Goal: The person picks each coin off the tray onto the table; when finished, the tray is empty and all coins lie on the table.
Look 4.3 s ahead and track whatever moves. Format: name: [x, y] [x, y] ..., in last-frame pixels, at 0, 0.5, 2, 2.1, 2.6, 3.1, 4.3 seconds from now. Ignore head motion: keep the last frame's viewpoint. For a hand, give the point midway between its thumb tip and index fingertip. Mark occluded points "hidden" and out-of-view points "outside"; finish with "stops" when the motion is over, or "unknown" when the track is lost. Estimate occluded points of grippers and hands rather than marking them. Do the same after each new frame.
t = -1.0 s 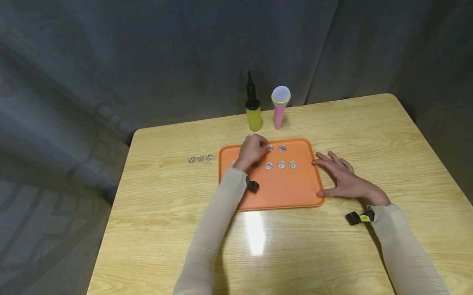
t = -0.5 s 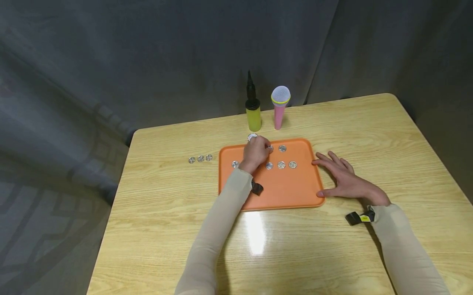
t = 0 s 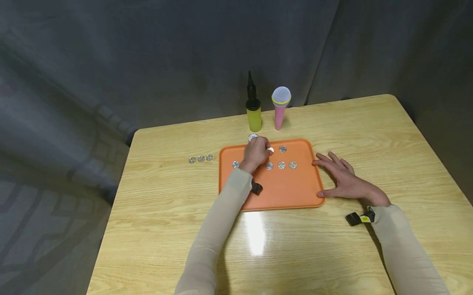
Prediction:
silver coin: [271, 150] [271, 150] [237, 148] [234, 148] [216, 151] [199, 153] [182, 160]
left hand: [274, 151] [274, 149] [236, 145] [233, 146] [215, 149] [197, 153] [181, 161]

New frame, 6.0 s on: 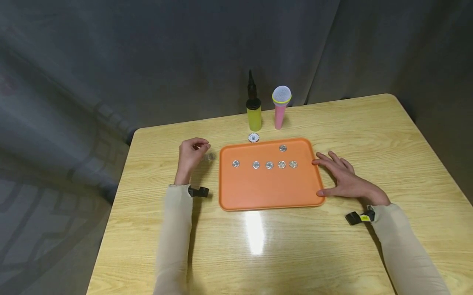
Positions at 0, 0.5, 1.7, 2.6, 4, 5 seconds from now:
silver coin: [282, 148] [282, 148] [282, 148] [285, 148] [279, 149] [252, 144]
left hand: [210, 144] [242, 142] [278, 144] [287, 149] [284, 145] [253, 142]

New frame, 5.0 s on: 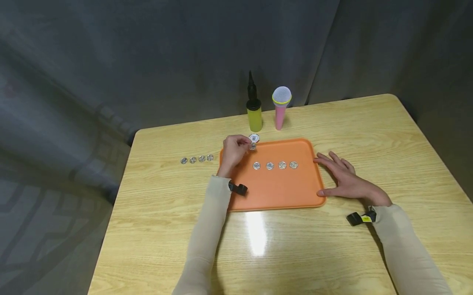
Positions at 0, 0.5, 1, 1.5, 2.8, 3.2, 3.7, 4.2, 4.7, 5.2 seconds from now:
silver coin: [253, 145] [237, 148] [220, 150] [206, 152] [179, 159] [175, 161] stops
left hand: [254, 143] [237, 145] [220, 148] [206, 151] [177, 158] [173, 160] [173, 160] [175, 160] [170, 157] [182, 150]

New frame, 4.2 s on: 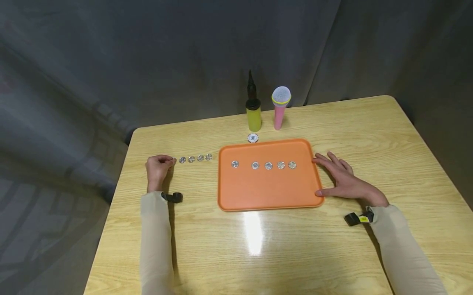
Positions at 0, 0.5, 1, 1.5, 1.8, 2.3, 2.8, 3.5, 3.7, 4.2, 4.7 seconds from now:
left hand: [173, 159] [168, 156] [181, 149] [205, 151] [217, 155] [231, 160] [237, 162] [240, 164] stops

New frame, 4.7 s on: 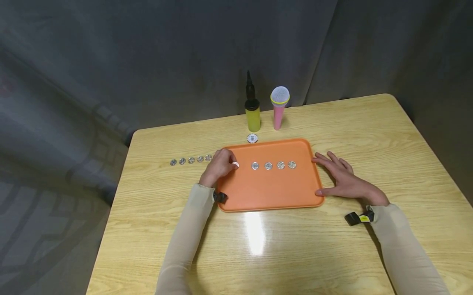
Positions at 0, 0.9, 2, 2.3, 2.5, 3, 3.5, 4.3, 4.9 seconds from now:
silver coin: [236, 165] [236, 165] [218, 166] [213, 167] [210, 168] stops
left hand: [239, 166] [236, 163] [217, 164] [211, 166] [207, 167] [206, 167] [208, 167] [205, 159] [227, 153]

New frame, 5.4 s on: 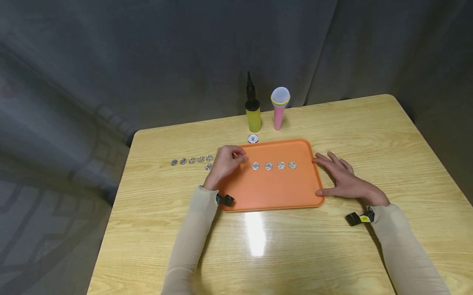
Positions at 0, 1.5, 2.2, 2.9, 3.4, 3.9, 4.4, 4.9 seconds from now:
silver coin: [256, 166] [256, 166] [256, 166] [249, 163] [236, 163] [220, 164] [207, 166] [198, 168]
left hand: [249, 157] [259, 167] [257, 166] [248, 161] [234, 161] [219, 163] [203, 165] [196, 168]

